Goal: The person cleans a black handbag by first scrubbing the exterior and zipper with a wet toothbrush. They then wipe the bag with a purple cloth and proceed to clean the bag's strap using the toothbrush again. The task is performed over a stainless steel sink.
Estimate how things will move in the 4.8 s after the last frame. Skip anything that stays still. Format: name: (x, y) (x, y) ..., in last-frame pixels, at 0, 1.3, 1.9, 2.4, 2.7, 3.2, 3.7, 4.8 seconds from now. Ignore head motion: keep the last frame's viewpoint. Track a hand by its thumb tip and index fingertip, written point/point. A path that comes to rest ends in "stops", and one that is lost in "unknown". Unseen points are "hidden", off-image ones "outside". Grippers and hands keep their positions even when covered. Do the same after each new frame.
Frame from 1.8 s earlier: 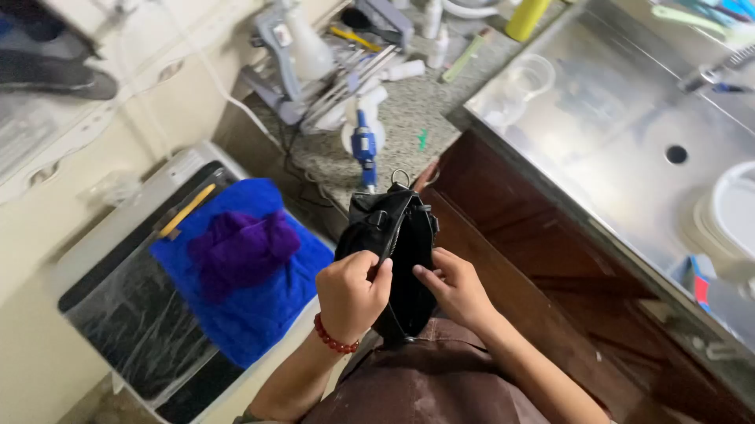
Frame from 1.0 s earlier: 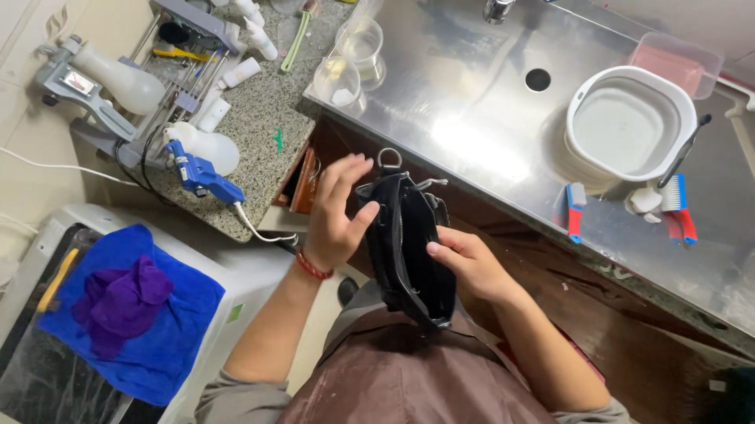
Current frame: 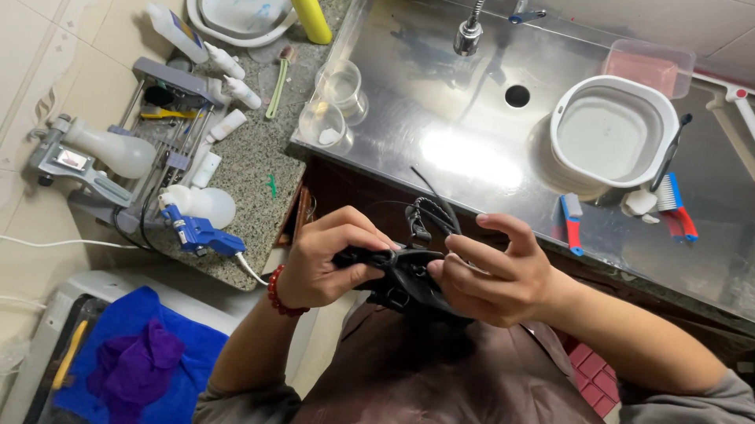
black leather handbag: (413, 280) (370, 273) (374, 274) (360, 271) (369, 274) (377, 219) (384, 215) (390, 215)
black toothbrush: (671, 152) (671, 152) (671, 152) (671, 152) (671, 152) (671, 152) (666, 163) (601, 166)
left hand: (384, 271)/(383, 250) (356, 196)/(360, 188) (359, 209)/(359, 189) (377, 246)/(362, 210) (396, 226)/(400, 191) (422, 161)/(433, 163) (435, 158)/(437, 158) (437, 143)/(430, 147)
right hand: (440, 269)/(433, 269) (415, 354)/(414, 341) (393, 253)/(380, 256) (382, 257)/(386, 273) (393, 259)/(397, 274) (657, 165)/(663, 164) (672, 188)/(686, 183) (616, 185)/(618, 178)

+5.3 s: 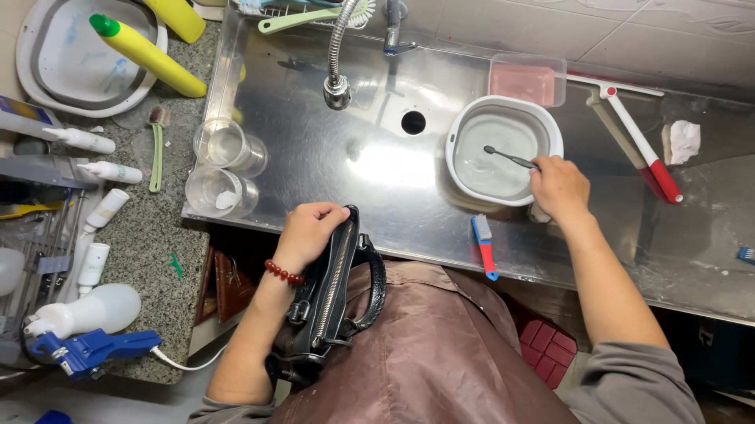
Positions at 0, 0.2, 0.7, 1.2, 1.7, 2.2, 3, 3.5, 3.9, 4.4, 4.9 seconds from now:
black leather handbag: (327, 297) (325, 298) (324, 299) (334, 299) (335, 305) (345, 295) (345, 301) (348, 272) (338, 269) (338, 274) (344, 276)
black toothbrush: (512, 158) (550, 135) (528, 144) (555, 140) (557, 140) (533, 144) (427, 179) (479, 174) (491, 215) (423, 270) (391, 278)
left hand: (344, 209)/(344, 213) (346, 209)/(345, 213) (346, 211)/(344, 213) (360, 213)/(355, 217) (369, 228)/(342, 227) (374, 212)/(372, 219) (365, 224)/(362, 216) (319, 317)/(295, 277) (295, 305)/(276, 281) (304, 313)/(313, 298) (300, 326)/(312, 308)
right hand: (533, 171)/(534, 165) (573, 153)/(574, 146) (543, 158)/(547, 160) (564, 157)/(556, 163) (571, 159)/(565, 164) (546, 156)/(554, 150) (388, 220)/(412, 221) (418, 213)/(445, 219) (434, 232)/(461, 244) (439, 273)/(437, 248) (417, 273)/(421, 256)

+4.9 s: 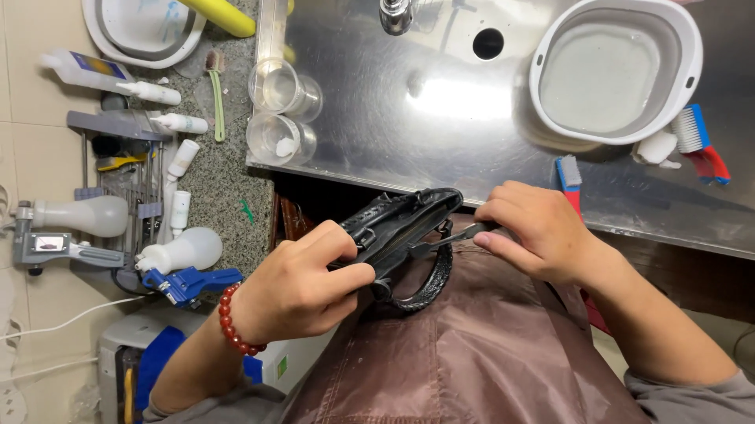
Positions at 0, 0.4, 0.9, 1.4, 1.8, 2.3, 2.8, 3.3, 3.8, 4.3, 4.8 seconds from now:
black leather handbag: (399, 241) (411, 245) (416, 248) (417, 241) (425, 244) (432, 238) (430, 247) (419, 245) (416, 237) (420, 206) (396, 226)
black toothbrush: (448, 240) (444, 241) (437, 259) (438, 268) (452, 252) (458, 236) (467, 247) (460, 242) (502, 214) (488, 157) (472, 139)
left hand: (353, 290)/(365, 275) (358, 279)/(366, 285) (366, 281)/(372, 289) (372, 279)/(364, 290) (373, 288)/(358, 294) (381, 285)/(362, 295) (370, 294)/(357, 298) (353, 302)/(356, 294) (357, 303)/(362, 293) (383, 262)/(377, 270) (381, 374)/(370, 338)
right hand: (479, 239)/(485, 219) (471, 244)/(479, 225) (467, 257)/(480, 238) (463, 256)/(473, 235) (485, 240)/(488, 220) (490, 232)/(495, 214) (504, 243)/(506, 223) (503, 237)/(508, 221) (529, 219)/(534, 208) (464, 182)/(468, 192) (439, 188)/(439, 175)

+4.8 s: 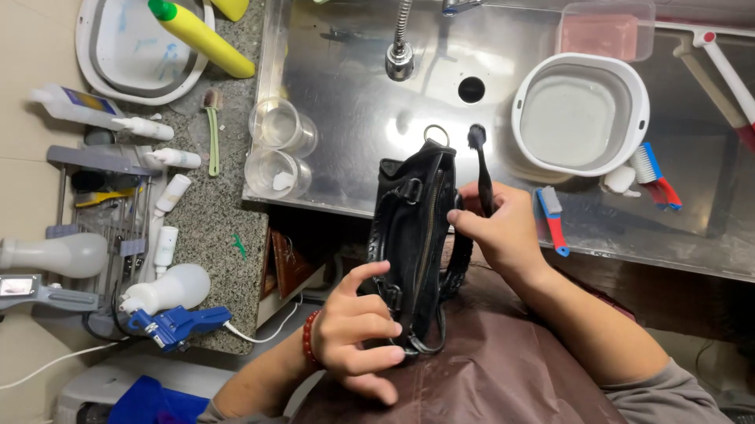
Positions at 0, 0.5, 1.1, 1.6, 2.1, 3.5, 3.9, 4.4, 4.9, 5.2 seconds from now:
black leather handbag: (413, 245) (424, 224) (428, 245) (448, 264) (436, 259) (386, 250) (375, 261) (354, 305) (250, 414) outside
black toothbrush: (483, 171) (579, 125) (485, 172) (477, 212) (487, 266) (597, 204) (659, 109) (617, 78) hidden hidden
left hand: (397, 388)/(389, 349) (420, 144)/(468, 93) (413, 147)/(414, 156) (421, 163)/(417, 160) (400, 162)/(400, 166) (314, 201)/(313, 205) (320, 248)/(297, 247) (303, 303)/(280, 305) outside outside
right hand: (452, 214)/(451, 203) (488, 176)/(491, 162) (524, 216)/(520, 193) (494, 276)/(489, 242) (507, 326)/(503, 287) (634, 249)/(633, 221) (638, 139)/(643, 136) (610, 104)/(617, 102) (472, 129)/(478, 128) (240, 373)/(228, 361)

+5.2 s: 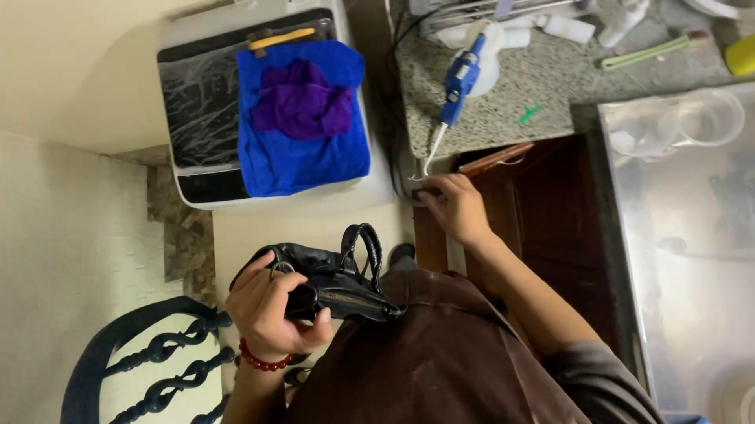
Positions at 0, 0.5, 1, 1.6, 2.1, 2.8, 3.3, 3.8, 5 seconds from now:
black leather handbag: (328, 286) (189, 230) (224, 201) (513, 289) (677, 393) (737, 392) outside (721, 329) (717, 356)
purple cloth: (301, 101) (301, 101) (369, 146) (532, 330) (577, 348) (606, 352) (587, 280) (620, 373) (594, 348)
left hand: (325, 301)/(304, 277) (192, 250)/(171, 237) (220, 205)/(206, 181) (492, 313)/(516, 278) outside/(685, 415) (701, 412)/(742, 391) (717, 369)/(747, 338) (693, 311)/(715, 265) (663, 383)/(712, 379)
right hand: (427, 194)/(432, 176) (304, 101)/(311, 77) (405, 132)/(407, 132) (499, 389)/(514, 387) outside (665, 421)/(689, 407) (623, 369)/(642, 357) outside (602, 386)/(644, 393)

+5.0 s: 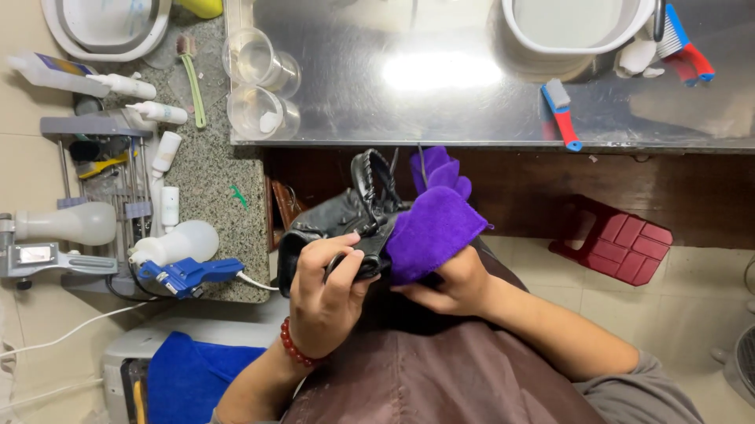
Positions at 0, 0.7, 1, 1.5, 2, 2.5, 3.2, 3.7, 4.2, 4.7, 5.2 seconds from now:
black leather handbag: (348, 236) (370, 241) (368, 236) (374, 248) (353, 238) (348, 251) (357, 242) (373, 229) (365, 233) (365, 218) (376, 218)
purple cloth: (434, 220) (421, 216) (429, 229) (422, 222) (413, 224) (408, 213) (434, 207) (424, 218) (432, 197) stops
left hand: (376, 270)/(358, 251) (388, 264)/(375, 243) (400, 265)/(391, 243) (388, 270)/(376, 248) (378, 262)/(364, 242) (340, 279)/(320, 259) (369, 293)/(350, 275) (385, 264)/(368, 247) (362, 268)/(345, 254) (398, 257)/(383, 241) (412, 249)/(400, 232)
right hand: (401, 293)/(400, 268) (418, 274)/(423, 233) (420, 286)/(413, 259) (437, 261)/(429, 250) (412, 265)/(410, 264) (423, 255)/(418, 247) (435, 254)/(427, 243) (415, 259)/(421, 256) (435, 243)/(430, 235) (433, 246)/(421, 234) (433, 245)/(421, 232)

